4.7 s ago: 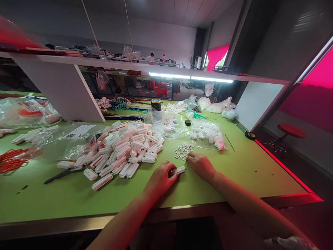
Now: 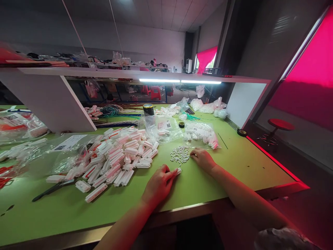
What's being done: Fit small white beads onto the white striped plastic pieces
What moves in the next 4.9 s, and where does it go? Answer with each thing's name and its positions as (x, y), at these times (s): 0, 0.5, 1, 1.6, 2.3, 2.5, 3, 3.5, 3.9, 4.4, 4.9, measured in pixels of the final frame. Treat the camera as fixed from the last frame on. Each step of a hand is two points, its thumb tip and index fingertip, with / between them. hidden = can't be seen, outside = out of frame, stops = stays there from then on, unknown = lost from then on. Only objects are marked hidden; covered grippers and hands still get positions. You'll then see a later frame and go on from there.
left hand: (175, 175)/(180, 170) (176, 174)/(176, 172) (176, 173)/(176, 173) (175, 174)/(178, 173) (174, 175)/(177, 172) (174, 175)/(176, 169) (176, 174)/(178, 170) (174, 174)/(175, 162) (174, 174)/(175, 162) (175, 174)/(176, 167) (174, 175)/(176, 171)
right hand: (193, 155)/(191, 157) (180, 165)/(178, 169) (177, 171)/(178, 173) (188, 157)/(185, 158) (192, 157)/(190, 159) (191, 157)/(189, 159) (189, 157)/(187, 159) (176, 167)/(176, 170) (176, 169)/(175, 172) (191, 156)/(188, 157) (193, 162)/(190, 166)

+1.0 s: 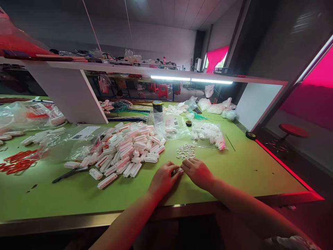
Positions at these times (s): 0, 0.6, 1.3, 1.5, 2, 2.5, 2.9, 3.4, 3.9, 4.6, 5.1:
left hand: (181, 171)/(181, 170) (180, 172)/(183, 170) (179, 172)/(182, 169) (179, 172)/(181, 166) (181, 171)/(183, 168) (179, 171)/(180, 160) (179, 171)/(180, 160) (180, 172)/(181, 165) (179, 172)/(180, 169) (178, 172)/(180, 170) (180, 172)/(180, 172)
right hand: (182, 169)/(183, 170) (193, 155)/(190, 157) (197, 156)/(195, 158) (196, 156)/(195, 158) (195, 156)/(193, 158) (181, 164)/(181, 168) (182, 166)/(180, 169) (196, 155)/(194, 156) (198, 161)/(195, 164) (186, 163)/(186, 166) (187, 164)/(185, 168)

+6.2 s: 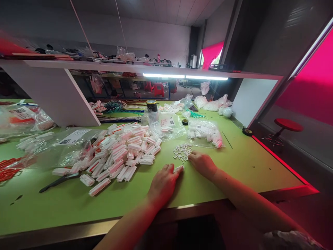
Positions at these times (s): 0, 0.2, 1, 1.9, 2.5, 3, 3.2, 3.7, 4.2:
right hand: (191, 159)/(191, 162) (189, 159)/(188, 162) (183, 168)/(184, 171) (193, 154)/(192, 156) (192, 152)/(190, 154) (181, 163)/(182, 165) (180, 164)/(180, 168) (182, 168)/(180, 170) (183, 165)/(182, 169)

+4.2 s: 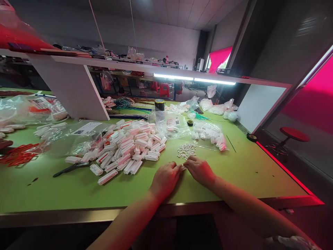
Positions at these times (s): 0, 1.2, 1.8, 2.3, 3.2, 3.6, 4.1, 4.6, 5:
right hand: (187, 164)/(185, 168) (196, 153)/(195, 155) (193, 156)/(191, 157) (183, 163)/(182, 166) (184, 166)/(183, 169) (186, 166)/(183, 167) (195, 154)/(194, 156) (184, 163)/(183, 166) (183, 167)/(182, 169)

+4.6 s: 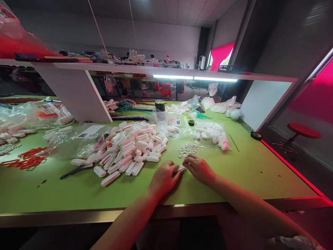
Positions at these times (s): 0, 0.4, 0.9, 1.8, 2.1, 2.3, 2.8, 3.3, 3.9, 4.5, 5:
left hand: (181, 171)/(179, 172) (181, 170)/(180, 172) (181, 170)/(179, 173) (181, 171)/(183, 167) (182, 171)/(183, 168) (182, 171)/(183, 167) (182, 171)/(183, 167) (183, 171)/(182, 168) (182, 172)/(182, 168) (184, 169)/(184, 165) (184, 166)/(182, 172)
right hand: (185, 163)/(184, 167) (184, 168)/(184, 170) (185, 172)/(183, 173) (200, 157)/(199, 159) (198, 158)/(197, 162) (190, 162)/(189, 166) (189, 165)/(189, 167) (190, 163)/(188, 166) (190, 164)/(189, 166) (186, 164)/(184, 167) (187, 163)/(183, 168)

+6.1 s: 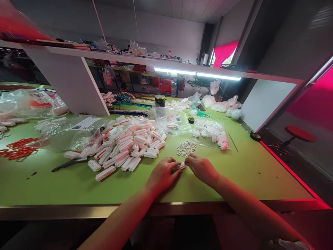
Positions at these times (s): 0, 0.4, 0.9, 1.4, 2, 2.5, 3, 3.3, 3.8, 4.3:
left hand: (180, 170)/(182, 166) (179, 169)/(181, 166) (177, 169)/(184, 161) (178, 168)/(182, 163) (180, 167)/(181, 166) (178, 168)/(179, 165) (178, 169)/(176, 156) (168, 167)/(182, 160) (177, 171)/(176, 165) (176, 170)/(176, 166)
right hand: (187, 163)/(185, 165) (189, 169)/(184, 170) (197, 150)/(196, 150) (192, 152)/(191, 154) (184, 164)/(184, 166) (186, 165)/(182, 164) (188, 159)/(180, 159) (193, 152)/(186, 152) (192, 157)/(190, 159) (194, 158)/(192, 160)

